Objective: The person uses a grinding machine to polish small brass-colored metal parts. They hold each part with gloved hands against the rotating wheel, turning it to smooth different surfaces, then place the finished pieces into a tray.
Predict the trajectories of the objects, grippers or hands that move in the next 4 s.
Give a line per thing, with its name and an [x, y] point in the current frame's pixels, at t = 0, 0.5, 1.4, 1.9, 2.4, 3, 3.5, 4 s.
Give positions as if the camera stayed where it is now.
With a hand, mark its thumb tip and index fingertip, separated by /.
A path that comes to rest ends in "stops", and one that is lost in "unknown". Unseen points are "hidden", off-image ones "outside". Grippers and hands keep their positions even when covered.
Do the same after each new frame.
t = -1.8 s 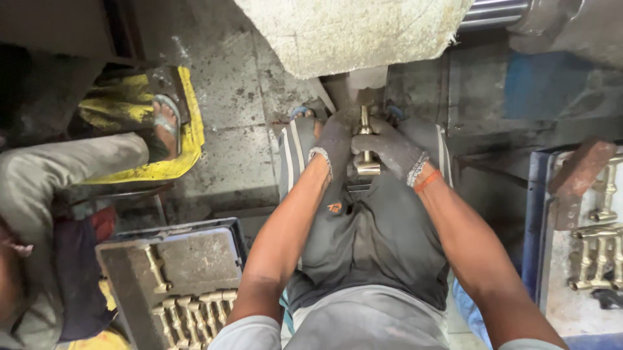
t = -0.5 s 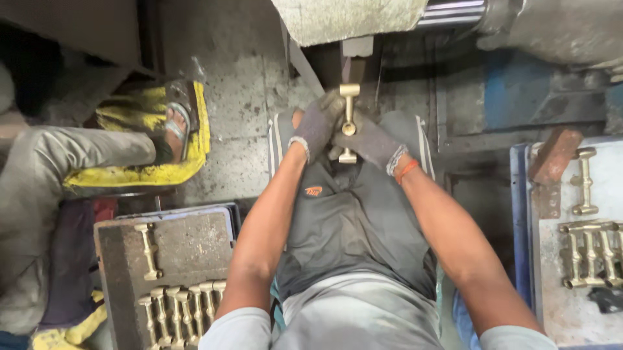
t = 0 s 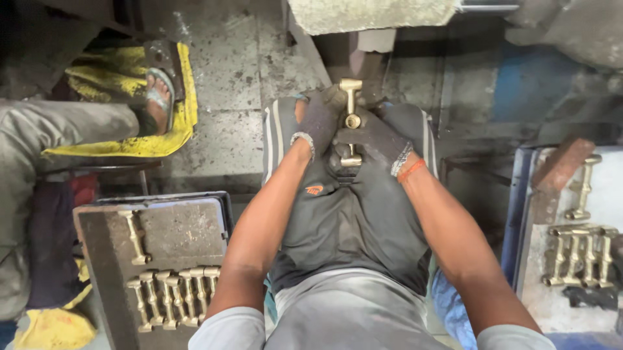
brass double-T fitting: [351, 122] [345, 110] [353, 130] [437, 280] [387, 154] [367, 120] [517, 201] hidden
brass double-T fitting: [134, 237] [134, 237] [134, 237] [134, 237] [134, 237] [134, 237] [124, 251] [114, 266]
left hand: [344, 94]/[357, 93] [343, 91]/[355, 97] [337, 100]/[347, 90] [428, 285]/[470, 247] [369, 134]/[376, 120] [336, 101]/[327, 95] [225, 201]/[228, 185] [140, 269]/[121, 265]
right hand: [339, 135]/[337, 125] [337, 123]/[342, 123] [336, 135]/[333, 114] [396, 193]/[375, 180] [350, 156]/[351, 140] [339, 123]/[336, 114] [473, 211]/[484, 204] unknown

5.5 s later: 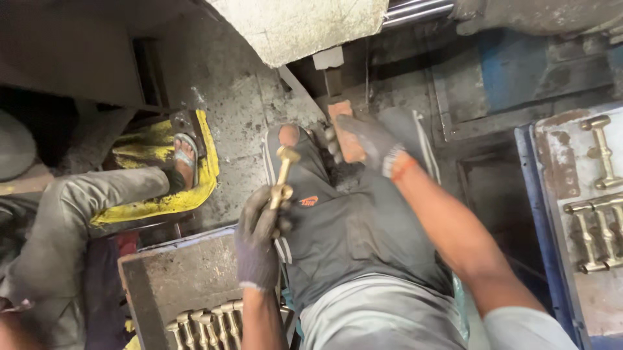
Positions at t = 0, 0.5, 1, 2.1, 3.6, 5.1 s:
brass double-T fitting: [279, 191] [290, 176] [335, 151] [314, 99] [325, 110] [329, 113]
reddish-brown polishing compound bar: [347, 131] [451, 81] [542, 138] stops
left hand: [273, 208]/[274, 189] [280, 204]/[279, 180] [332, 145]/[335, 141] [291, 73]/[283, 73] [296, 88]/[301, 96] [300, 135]/[300, 139]
right hand: [342, 117]/[331, 119] [446, 97]/[460, 74] [377, 158]/[372, 126] [339, 84]/[309, 117] [346, 140]/[344, 116] [340, 89]/[340, 95]

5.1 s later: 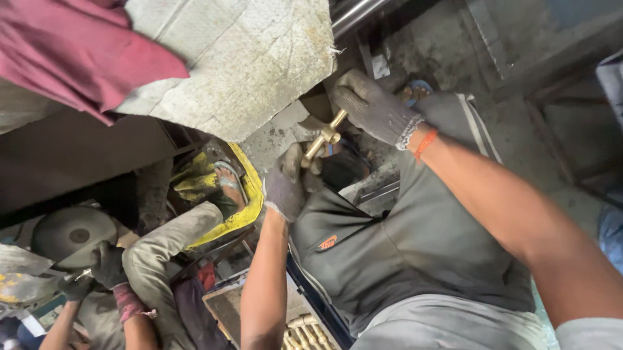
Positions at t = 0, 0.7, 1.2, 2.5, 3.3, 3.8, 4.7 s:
brass double-T fitting: [327, 134] [334, 151] [323, 128] [322, 114] [342, 124] [336, 111] [343, 113]
left hand: [306, 159]/[309, 159] [304, 138]/[302, 117] [297, 110]/[294, 101] [329, 160]/[314, 137] [306, 147]/[288, 116] [307, 140]/[291, 118] [307, 130]/[307, 124]
right hand: [336, 96]/[339, 101] [338, 186]/[340, 175] [322, 167]/[318, 162] [328, 76]/[322, 72] [365, 101]/[361, 98] [354, 94]/[356, 90] [359, 93]/[362, 90]

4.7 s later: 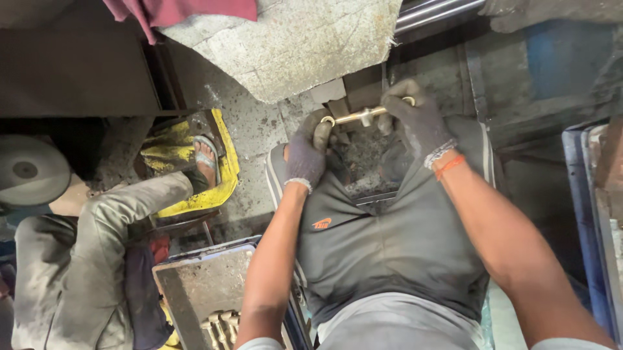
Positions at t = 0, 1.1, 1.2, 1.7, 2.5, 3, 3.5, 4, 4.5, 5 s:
brass double-T fitting: [365, 115] [369, 111] [367, 112] [369, 116] [367, 115] [365, 110] [369, 103] [387, 203] [368, 125] [369, 115]
left hand: [327, 121]/[325, 116] [325, 109]/[332, 121] [326, 107]/[331, 121] [323, 111]/[334, 119] [330, 131]/[322, 111] [322, 110]/[328, 112] [325, 96]/[337, 107] [343, 180]/[341, 150] [332, 140]/[323, 110] [329, 133]/[321, 111]
right hand: [386, 100]/[389, 98] [389, 96]/[394, 94] [389, 95]/[394, 94] [391, 104]/[397, 99] [387, 102]/[395, 95] [384, 100]/[393, 93] [387, 91]/[395, 85] [384, 222]/[379, 188] [395, 110]/[395, 103] [391, 102]/[397, 98]

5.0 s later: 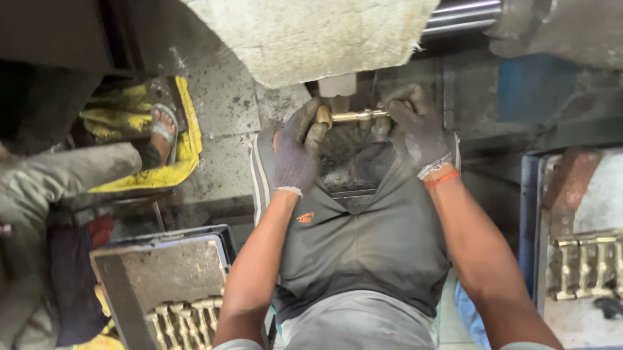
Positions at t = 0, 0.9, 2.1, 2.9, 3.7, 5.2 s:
brass double-T fitting: [365, 115] [362, 115] [370, 115] [367, 106] [360, 174] [358, 132]
left hand: [322, 128]/[315, 103] [316, 106]/[323, 112] [330, 130]/[321, 102] [321, 98]/[329, 110] [337, 143]/[344, 127] [349, 117]/[361, 115]
right hand: [389, 105]/[395, 101] [382, 103]/[390, 96] [393, 107]/[396, 103] [390, 98]/[396, 92] [341, 188]/[345, 174] [347, 136]/[348, 135]

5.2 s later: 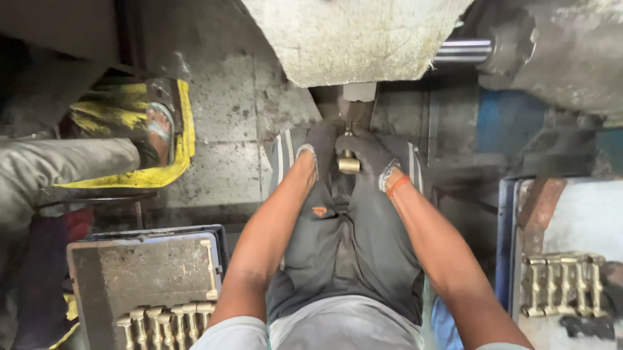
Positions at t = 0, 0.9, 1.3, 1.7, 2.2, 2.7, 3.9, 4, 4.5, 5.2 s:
brass double-T fitting: [349, 141] [343, 159] [348, 156] [346, 141] [346, 131] [361, 150] [343, 136] [347, 136] [368, 214] [340, 149]
left hand: [340, 128]/[351, 127] [336, 137]/[344, 126] [340, 130]/[351, 131] [336, 120]/[348, 127] [337, 115]/[349, 126] [361, 152]/[370, 129] [339, 121]/[346, 132] [345, 120]/[351, 131] [373, 292]/[364, 239] [333, 127]/[343, 120]
right hand: [339, 144]/[339, 143] [331, 174]/[331, 159] [335, 169]/[329, 160] [336, 153]/[335, 154] [338, 142]/[340, 144] [353, 157]/[360, 128] [337, 143]/[336, 147] [337, 147]/[335, 147] [369, 213]/[348, 190] [331, 161]/[330, 136]

